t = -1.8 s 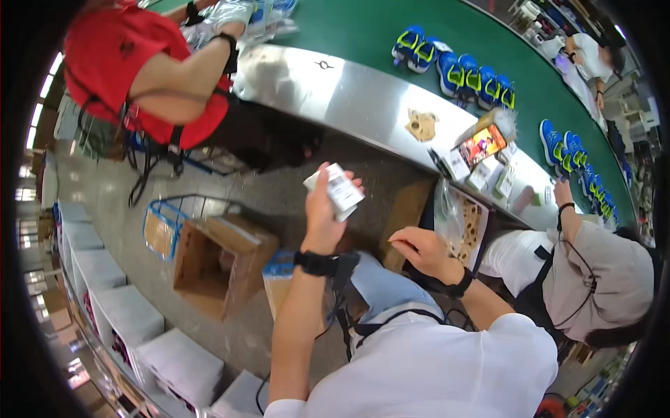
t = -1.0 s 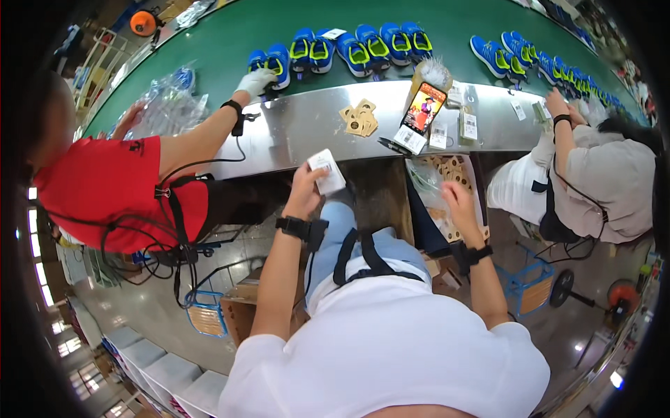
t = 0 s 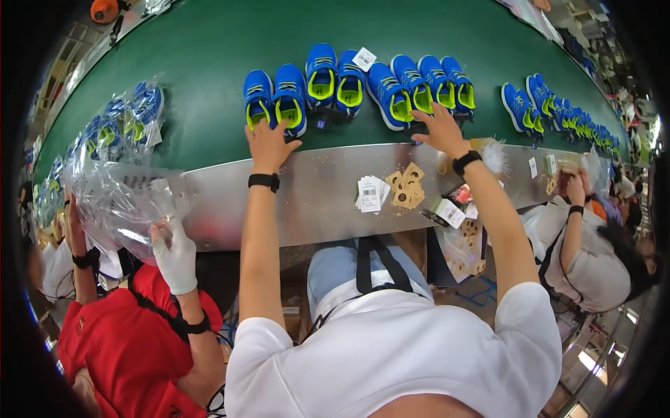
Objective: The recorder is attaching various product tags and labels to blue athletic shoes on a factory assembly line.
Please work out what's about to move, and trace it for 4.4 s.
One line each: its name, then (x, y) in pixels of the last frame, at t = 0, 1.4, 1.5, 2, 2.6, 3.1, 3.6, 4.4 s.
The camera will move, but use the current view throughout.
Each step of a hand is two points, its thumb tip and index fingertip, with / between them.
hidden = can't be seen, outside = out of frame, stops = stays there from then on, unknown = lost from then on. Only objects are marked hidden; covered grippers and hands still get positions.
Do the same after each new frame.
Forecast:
pair of blue athletic shoes: (274, 101) (306, 89) (319, 80) (424, 75) (433, 82) stops
pair of blue athletic shoes: (446, 84) (392, 88) (389, 84) (473, 91) stops
white barcode tag paired with brown label: hidden hidden hidden hidden hidden (368, 193) (443, 172) (493, 158)
left hand: (297, 142)/(286, 121) (327, 129)/(310, 124) (340, 122)/(322, 114) (441, 106)/(432, 89) (365, 192)/(353, 192) (364, 187)/(364, 186) (443, 161)/(442, 152) (495, 153)/(500, 148)
right hand: (418, 134)/(415, 112) (372, 112)/(379, 102) (377, 108)/(383, 97) (487, 101)/(483, 92) (409, 202)/(411, 191) (421, 190)/(418, 183) (484, 160)/(484, 154) (563, 163)/(563, 160)

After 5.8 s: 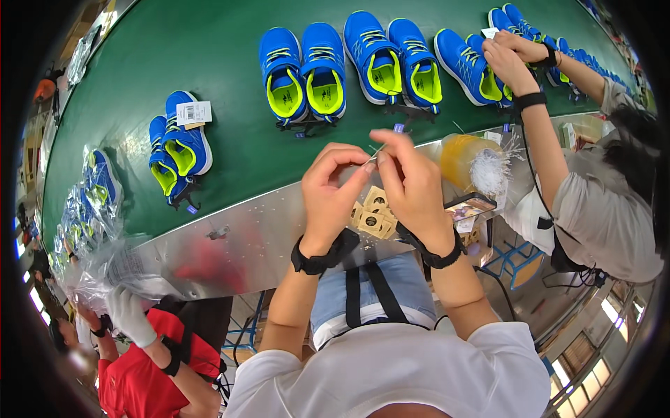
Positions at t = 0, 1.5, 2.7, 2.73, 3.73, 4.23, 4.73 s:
white barcode tag paired with brown label: (373, 159) (320, 90) (323, 80) (323, 80) (328, 81) (334, 83) (334, 83)
left hand: (366, 167)/(363, 157) (303, 93)/(305, 88) (315, 78)/(311, 57) (315, 79)/(311, 57) (318, 84)/(306, 58) (372, 215)/(362, 214) (366, 212)/(365, 205)
right hand: (383, 158)/(381, 142) (333, 89)/(330, 87) (328, 73)/(329, 64) (327, 74)/(329, 64) (346, 78)/(342, 66) (432, 212)/(437, 198) (450, 200)/(449, 194)

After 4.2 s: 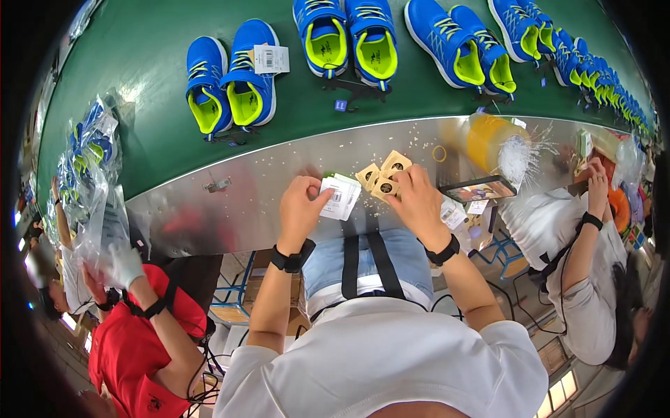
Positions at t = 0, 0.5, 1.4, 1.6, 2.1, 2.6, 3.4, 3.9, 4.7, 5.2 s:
white barcode tag paired with brown label: hidden (321, 196) (430, 190) (450, 181) (479, 169) (517, 151) (475, 125) (402, 104) (374, 18) (380, 18)
left hand: (327, 190)/(317, 188) (319, 187)/(321, 179) (428, 182)/(429, 170) (448, 179)/(450, 169) (479, 163)/(481, 157) (520, 146)/(521, 138) (470, 125)/(468, 114) (392, 102)/(385, 98) (358, 16)/(357, 12) (345, 1)/(353, 1)
right hand: (392, 195)/(398, 181) (411, 185)/(411, 178) (510, 194)/(513, 184) (581, 166)/(586, 156) (517, 115)/(519, 114) (603, 194)/(607, 176) (485, 128)/(493, 103) (415, 94)/(414, 89) (377, 19)/(376, 14) outside

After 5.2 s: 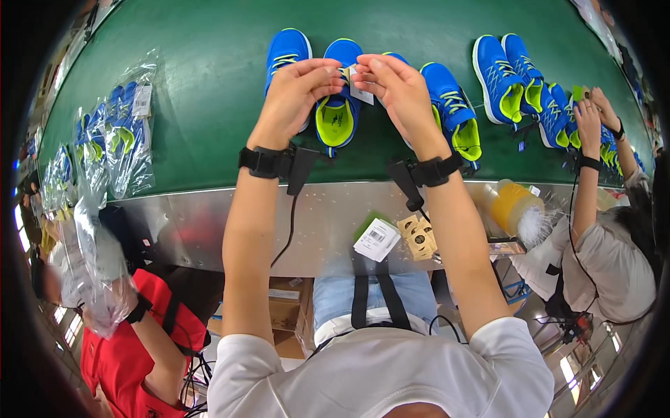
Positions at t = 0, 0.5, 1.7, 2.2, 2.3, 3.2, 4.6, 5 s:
pair of blue athletic shoes: (434, 104) (434, 104) (404, 86) (387, 78) stops
white barcode tag paired with brown label: hidden hidden hidden hidden hidden (455, 249) (546, 229) (543, 214)
left hand: (331, 67)/(339, 64) (342, 74)/(340, 55) (400, 121)/(368, 88) (381, 216)/(373, 214) (383, 222)/(375, 220) (444, 242)/(445, 234) (539, 215)/(538, 202) (531, 215)/(536, 208)
right hand: (373, 63)/(360, 60) (358, 69)/(357, 60) (434, 122)/(444, 106) (458, 219)/(462, 213) (446, 232)/(453, 225) (468, 246)/(465, 238) (548, 231)/(560, 215) (541, 215)/(549, 201)

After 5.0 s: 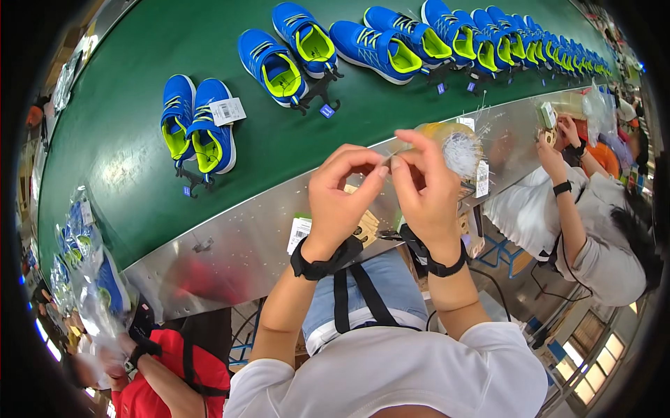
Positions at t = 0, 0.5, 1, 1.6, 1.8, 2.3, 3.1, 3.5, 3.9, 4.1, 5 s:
pair of blue athletic shoes: (287, 54) (287, 54) (273, 91) (235, 118) stops
pair of blue athletic shoes: (389, 45) (389, 45) (389, 45) (389, 45) (389, 45) (389, 45) (389, 45) (389, 45) (358, 43) (336, 48) (305, 65)
white barcode tag paired with brown label: (387, 162) (367, 146) (366, 114) (304, 83) (295, 81) (286, 76) (265, 70) (264, 81) (256, 87) stops
left hand: (382, 171)/(380, 158) (360, 143)/(355, 123) (318, 129)/(306, 120) (289, 83)/(293, 79) (288, 81)/(288, 77) (274, 73)/(283, 69) (272, 76)/(267, 63) (260, 82)/(253, 66) (245, 110)/(240, 95) (267, 156)/(269, 145) (318, 212)/(317, 210)
right hand: (400, 162)/(400, 138) (385, 132)/(382, 127) (372, 94)/(366, 85) (310, 79)/(310, 79) (303, 82)/(302, 81) (306, 60)/(301, 61) (280, 67)/(276, 63) (270, 73)/(275, 67) (385, 70)/(406, 54) (351, 69)/(373, 50) (384, 205)/(391, 198)

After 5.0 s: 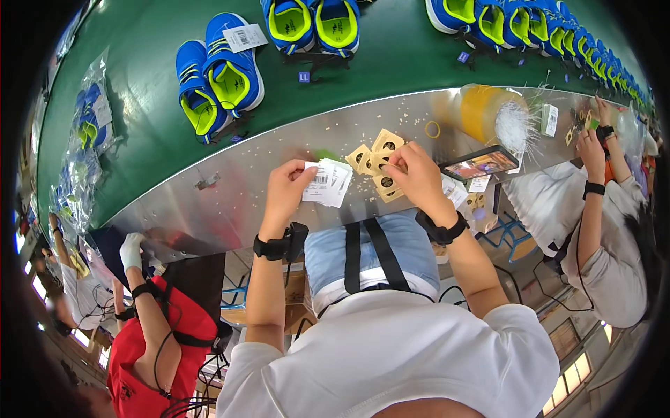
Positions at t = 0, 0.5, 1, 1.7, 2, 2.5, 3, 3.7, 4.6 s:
pair of blue athletic shoes: (466, 17) (466, 17) (466, 17) (466, 17) (466, 17) (466, 17) (466, 17) (457, 6) (397, 32)
white barcode tag paired with brown label: (316, 180) (365, 187) (410, 158) (425, 151) (531, 149) (522, 136) (512, 132) (501, 112) (441, 41)
left hand: (315, 170)/(314, 168) (344, 181)/(342, 172) (401, 154)/(398, 147) (421, 150)/(419, 142) (521, 159)/(529, 157) (519, 126)/(515, 119) (508, 130)/(506, 118) (471, 65)/(468, 46) (416, 22)/(416, 20)
right hand: (387, 170)/(395, 163) (399, 172)/(390, 162) (497, 156)/(499, 144) (502, 136)/(504, 128) (547, 156)/(554, 155) (535, 149)/(547, 131) (519, 134)/(527, 114) (494, 107)/(495, 100) (448, 33)/(444, 30)

